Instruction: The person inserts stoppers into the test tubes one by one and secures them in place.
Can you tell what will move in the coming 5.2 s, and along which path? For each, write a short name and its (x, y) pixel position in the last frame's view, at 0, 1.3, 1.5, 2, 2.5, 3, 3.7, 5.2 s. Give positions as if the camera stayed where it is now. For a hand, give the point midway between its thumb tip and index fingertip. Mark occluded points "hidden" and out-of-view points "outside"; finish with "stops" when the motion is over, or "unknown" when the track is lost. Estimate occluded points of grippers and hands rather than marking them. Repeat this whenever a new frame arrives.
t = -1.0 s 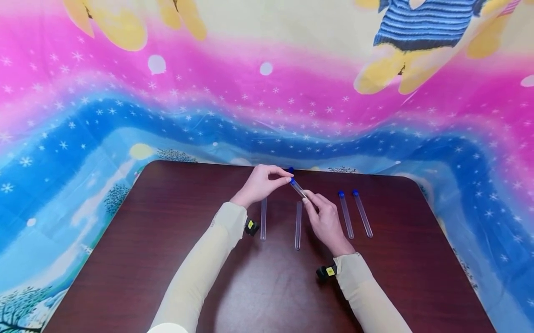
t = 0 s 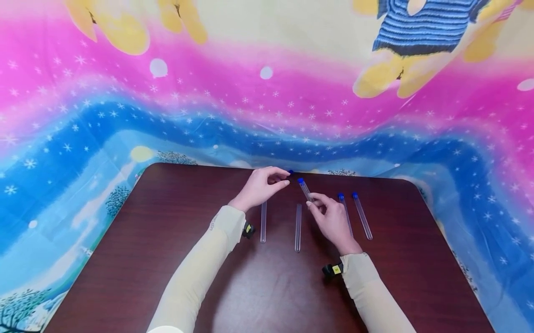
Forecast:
clear test tube with blue stopper: (309, 196) (325, 209) (326, 211) (326, 214) (325, 216) stops
blue stopper: hidden (278, 179) (278, 179) (278, 179) (277, 179) (281, 187) (286, 197) (286, 190)
left hand: (292, 179) (282, 176) (282, 173) (283, 170) (283, 178) (283, 183) (290, 196) (291, 191)
right hand: (311, 199) (325, 203) (326, 205) (326, 209) stops

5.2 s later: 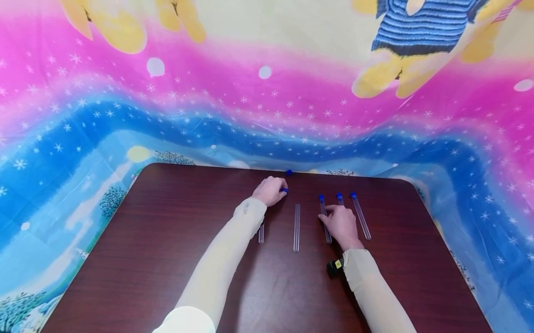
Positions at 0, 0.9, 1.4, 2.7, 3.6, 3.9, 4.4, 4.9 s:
blue stopper: (285, 191) (277, 186) (272, 185) (269, 185) (271, 187) (271, 188) (271, 185) (273, 183)
left hand: (289, 191) (283, 186) (276, 185) (275, 185) (276, 188) (275, 188) (275, 185) (278, 183)
right hand: (326, 212) (327, 212) (328, 210) (308, 212) (298, 228) (298, 228) (302, 224) (303, 220)

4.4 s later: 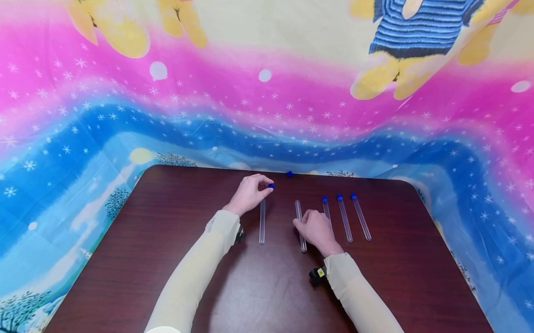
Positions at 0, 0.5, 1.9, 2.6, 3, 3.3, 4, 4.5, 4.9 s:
clear test tube: (300, 226) (302, 223) (315, 190) (306, 188) (302, 188) (302, 189) (298, 190) stops
blue stopper: (271, 186) (273, 184) (271, 171) (275, 170) (277, 171) (277, 169) (280, 174) stops
left hand: (276, 186) (278, 184) (277, 171) (280, 170) stops
right hand: (302, 224) (304, 221) (317, 192) (311, 190) (307, 190) (307, 192) (303, 193) stops

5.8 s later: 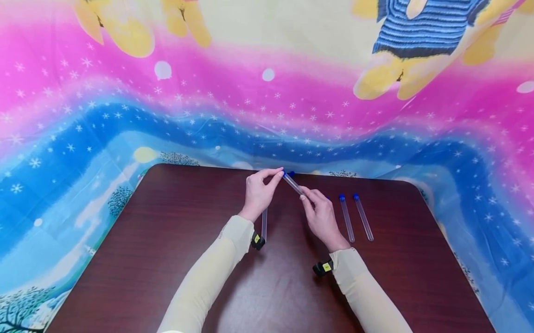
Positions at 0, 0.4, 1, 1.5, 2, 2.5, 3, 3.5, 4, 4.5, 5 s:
clear test tube: (299, 190) (300, 190) (303, 187) (304, 187) (302, 188) (307, 188) (312, 192) (314, 202) (316, 211) (315, 216) (314, 220)
blue stopper: (284, 174) (286, 175) (292, 174) (293, 172) (291, 173) (299, 171) (305, 174) (309, 180) (312, 187) (312, 192) (311, 198)
left hand: (286, 170) (287, 172) (293, 171) (294, 171) (291, 169) (284, 167) (281, 172) (279, 175) (275, 176) (273, 178) (270, 178)
right hand: (302, 191) (303, 192) (307, 189) (307, 188) (306, 190) (310, 191) (313, 195) (314, 201) (315, 203) (316, 207) (314, 211)

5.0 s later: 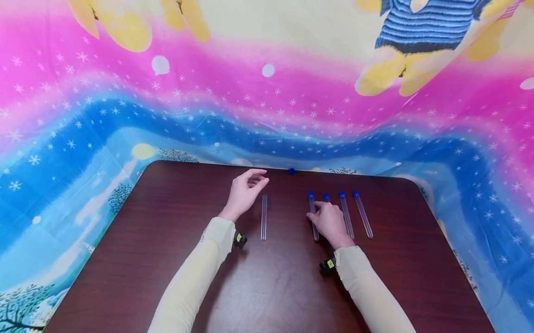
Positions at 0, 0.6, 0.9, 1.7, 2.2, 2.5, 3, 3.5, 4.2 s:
left hand: (270, 176) (268, 175) (268, 177) (269, 185) (269, 194) (271, 200) (272, 204) (273, 207) (270, 212)
right hand: (314, 209) (314, 209) (314, 209) (315, 206) (313, 194) (308, 186) (301, 182) (297, 175) (293, 173)

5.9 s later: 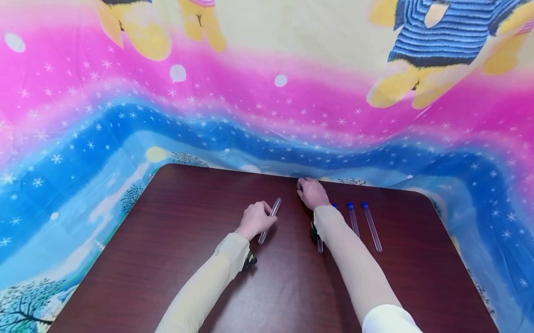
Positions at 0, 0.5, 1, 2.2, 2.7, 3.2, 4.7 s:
clear test tube: (270, 221) (267, 216) (266, 207) (267, 197) (274, 199) (280, 203) (289, 204)
blue stopper: (299, 187) (300, 186) (301, 182) (300, 175) stops
left hand: (275, 216) (273, 212) (271, 205) (274, 194) (280, 197) (286, 201) (296, 204)
right hand: (302, 191) (302, 188) (301, 182) (300, 175) stops

